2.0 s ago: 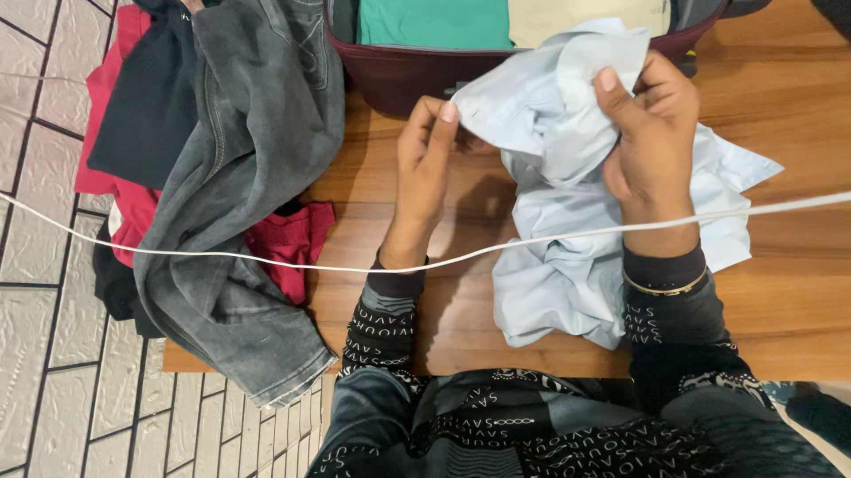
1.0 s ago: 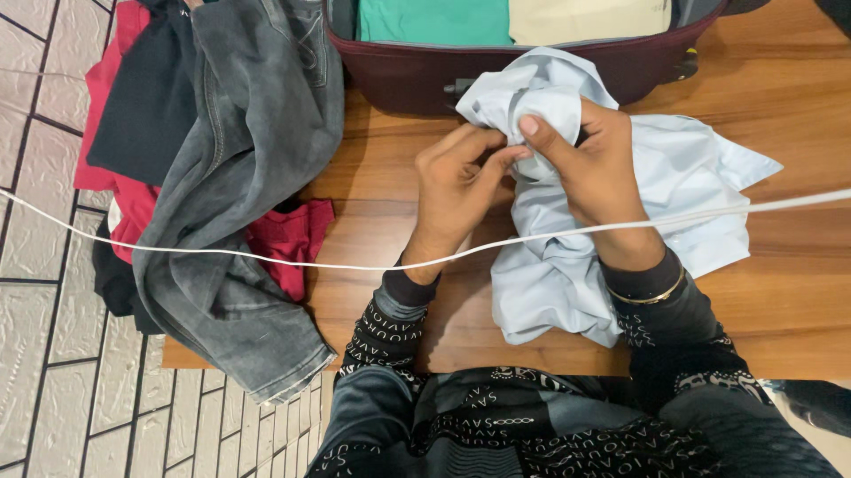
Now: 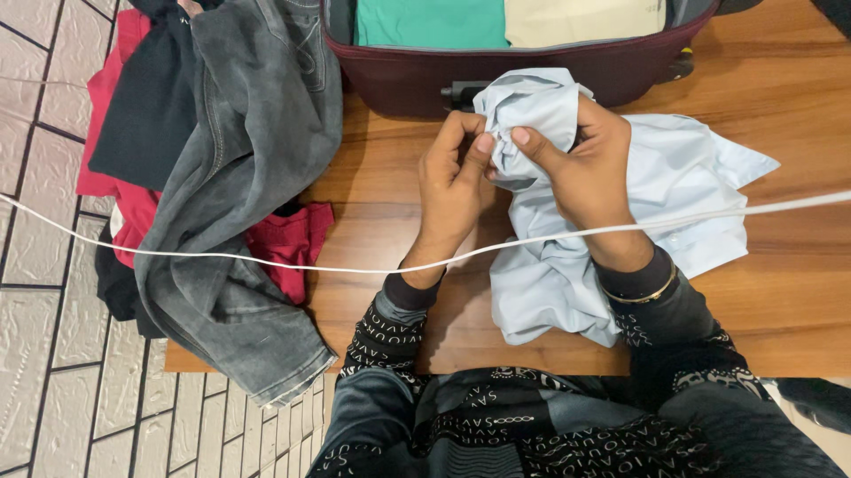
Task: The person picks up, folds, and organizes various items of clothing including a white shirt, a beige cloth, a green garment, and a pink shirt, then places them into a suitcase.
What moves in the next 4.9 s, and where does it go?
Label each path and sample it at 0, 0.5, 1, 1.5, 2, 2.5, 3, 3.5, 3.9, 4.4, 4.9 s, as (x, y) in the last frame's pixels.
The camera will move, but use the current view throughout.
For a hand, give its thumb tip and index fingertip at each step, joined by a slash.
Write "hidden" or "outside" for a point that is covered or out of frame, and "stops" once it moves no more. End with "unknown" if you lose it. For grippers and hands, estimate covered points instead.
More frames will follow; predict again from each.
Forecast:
pale blue-white shirt: (578, 212) (578, 212) (583, 219) (580, 205) (583, 218) (540, 187) (565, 219) (536, 206) (516, 202) (493, 229) (481, 231)
left hand: (489, 132)/(489, 137) (492, 140)/(498, 144) (498, 144)/(508, 126) (429, 126)/(431, 125) (511, 163)/(452, 66) (269, 121)/(166, 138) (537, 178)/(521, 112) (499, 191)/(523, 188) (474, 186)/(517, 140) (504, 189)/(494, 114) (438, 173)/(464, 148)
right hand: (512, 130)/(519, 110) (513, 145)/(517, 123) (499, 155)/(504, 128) (555, 108)/(565, 79) (493, 178)/(482, 136) (569, 126)/(575, 87) (545, 152)/(535, 137) (662, 132)/(693, 89) (573, 140)/(590, 118) (503, 178)/(482, 166) (491, 209)/(490, 185)

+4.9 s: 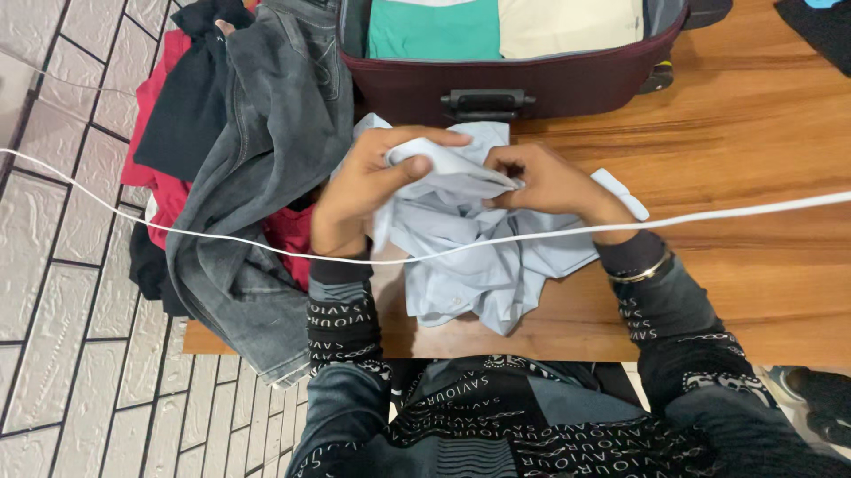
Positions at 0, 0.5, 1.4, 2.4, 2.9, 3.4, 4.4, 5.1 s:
pale blue-white shirt: (472, 219) (491, 154) (453, 232) (495, 99) (275, 99) (247, 123) stops
beige sweatshirt: (569, 25) (569, 25) (569, 25) (569, 25) (569, 25) (569, 25) hidden (542, 186)
left hand: (432, 167)/(457, 145) (321, 77)/(314, 61) (435, 237)/(403, 141) (480, 250)/(480, 189) (267, 144)/(185, 84) (407, 129)/(372, 88) (469, 107)/(418, 51) (481, 162)/(500, 154)
right hand: (487, 209)/(486, 187) (630, 38)/(631, 3) (422, 146)/(412, 115) (391, 116)/(385, 115) (333, 14)/(337, 25) (515, 47)/outside unknown

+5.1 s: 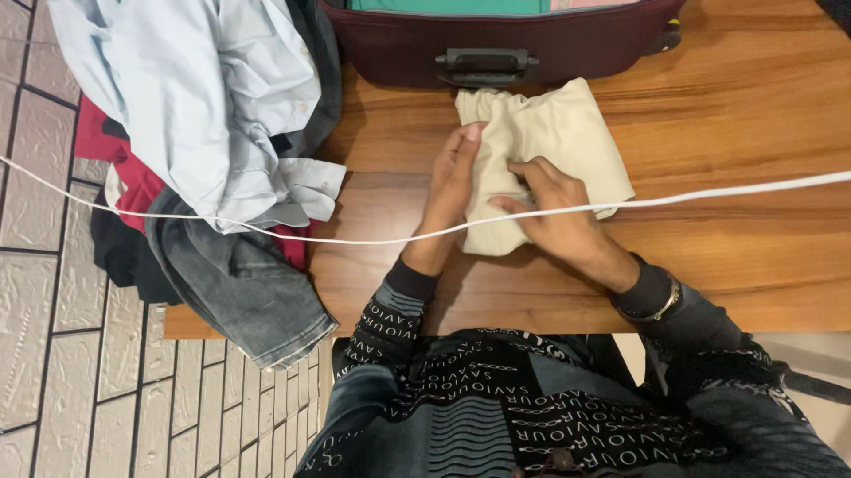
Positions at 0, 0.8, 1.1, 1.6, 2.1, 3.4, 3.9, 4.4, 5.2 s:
beige sweatshirt: (543, 159) (524, 186) (505, 172) (471, 108) (493, 157) (477, 190) (327, 104) (208, 139) (125, 131)
left hand: (470, 132)/(490, 124) (494, 165)/(497, 120) (432, 88)/(415, 37) (179, 29)/(149, 18) (318, 98)/(264, 71) (448, 146)/(454, 128) (224, 78)/(177, 22) (155, 121)/(42, 54) (354, 109)/(318, 67)
right hand: (502, 202)/(515, 175) (549, 167)/(531, 126) (572, 159)/(567, 125) outside unknown

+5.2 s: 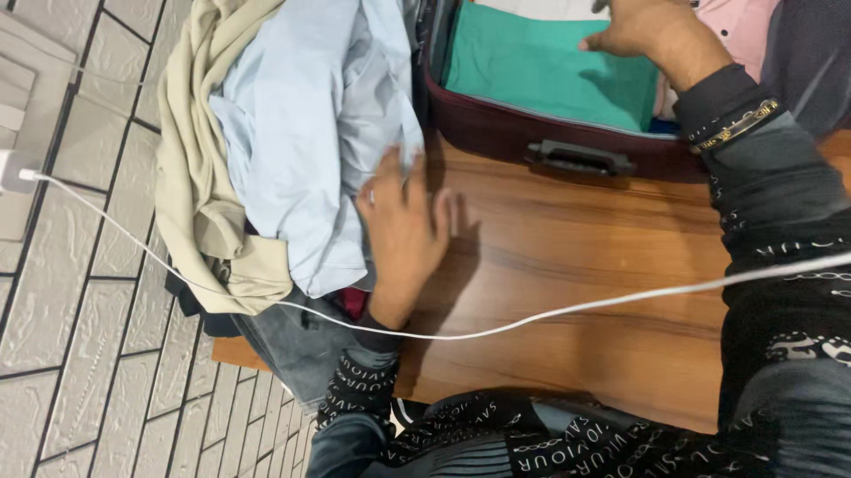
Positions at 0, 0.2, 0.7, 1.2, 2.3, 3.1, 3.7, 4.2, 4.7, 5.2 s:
green drawstring pants: (548, 69) (548, 69) (548, 69) (572, 34) (574, 299) (613, 300) (610, 299) (595, 287) (644, 312) (623, 293)
left hand: (443, 195)/(415, 151) (530, 191)/(522, 157) (562, 172)/(559, 143) (551, 103)/(550, 41) (534, 341)/(547, 319) (536, 328)/(549, 310) (448, 336)/(445, 312) (519, 287)/(508, 247) (570, 314)/(559, 280) (506, 325)/(509, 276)
right hand: (576, 46)/(593, 10) (619, 101)/(662, 72) (586, 66)/(616, 16) (627, 14)/outside (617, 363)/(613, 344) (701, 259)/(735, 256) (631, 344)/(654, 310) (652, 317)/(652, 299) outside (703, 349)/(717, 315)

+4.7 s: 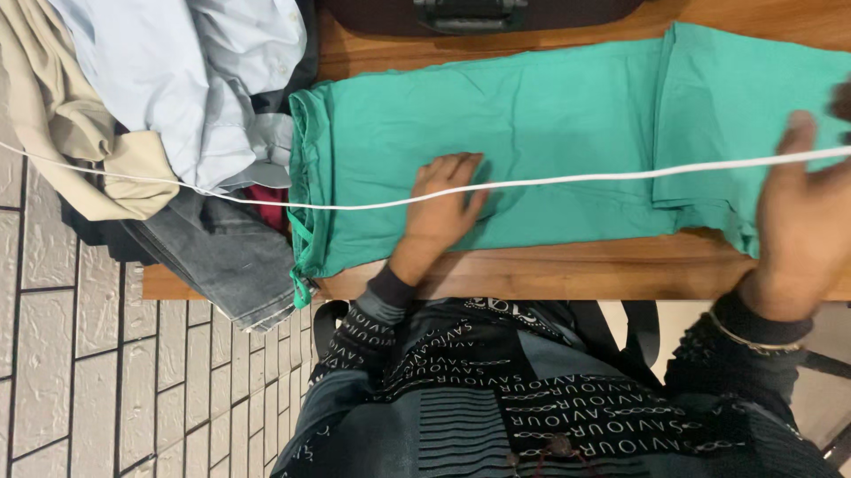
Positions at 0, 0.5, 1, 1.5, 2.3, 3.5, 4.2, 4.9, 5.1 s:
green drawstring pants: (545, 153) (535, 151) (527, 150) (561, 156) (527, 168) (517, 216) (526, 216) (577, 86) (583, 100)
left hand: (490, 188)/(477, 155) (429, 210)/(423, 157) (512, 235)/(503, 179) (464, 243)/(439, 193) (449, 305)/(449, 272) (460, 145)/(419, 145) (454, 116)/(448, 120) (186, 112)/(186, 104) (241, 98)/(263, 97)
right hand: (773, 139)/(810, 115) (625, 202)/(634, 163) (571, 194)/(596, 161) (734, 192)/(796, 162) (531, 248)/(527, 229) (471, 288)/(472, 279) (458, 105)/(460, 95) unknown

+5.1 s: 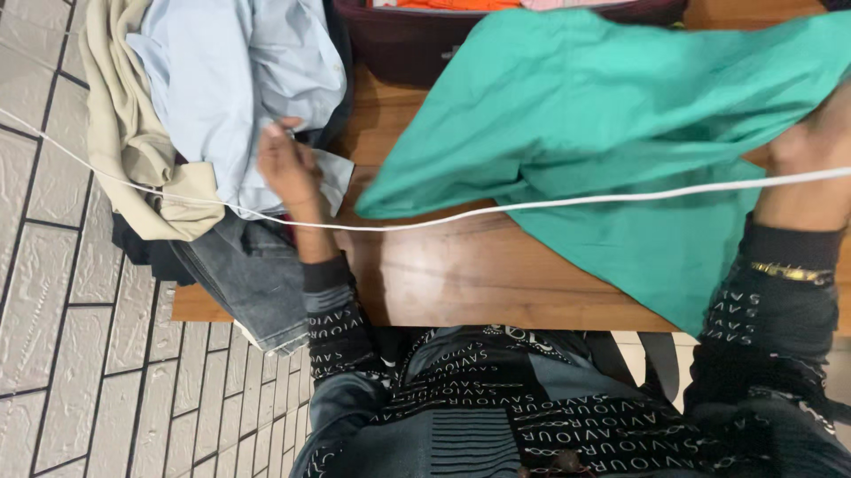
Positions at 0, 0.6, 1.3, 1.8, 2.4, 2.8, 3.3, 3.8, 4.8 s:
green drawstring pants: (598, 139) (599, 172) (450, 89) (246, 9) (172, 75) stops
left hand: (283, 127)/(301, 127) (430, 142)/(421, 120) (461, 174)/(382, 144) (278, 159)/(212, 139) (332, 120)/(300, 96) (462, 82)/(457, 56) (471, 93)/(470, 71) (472, 94)/(469, 70) (496, 15)/outside
right hand: outside (677, 118)/(671, 109) outside unknown

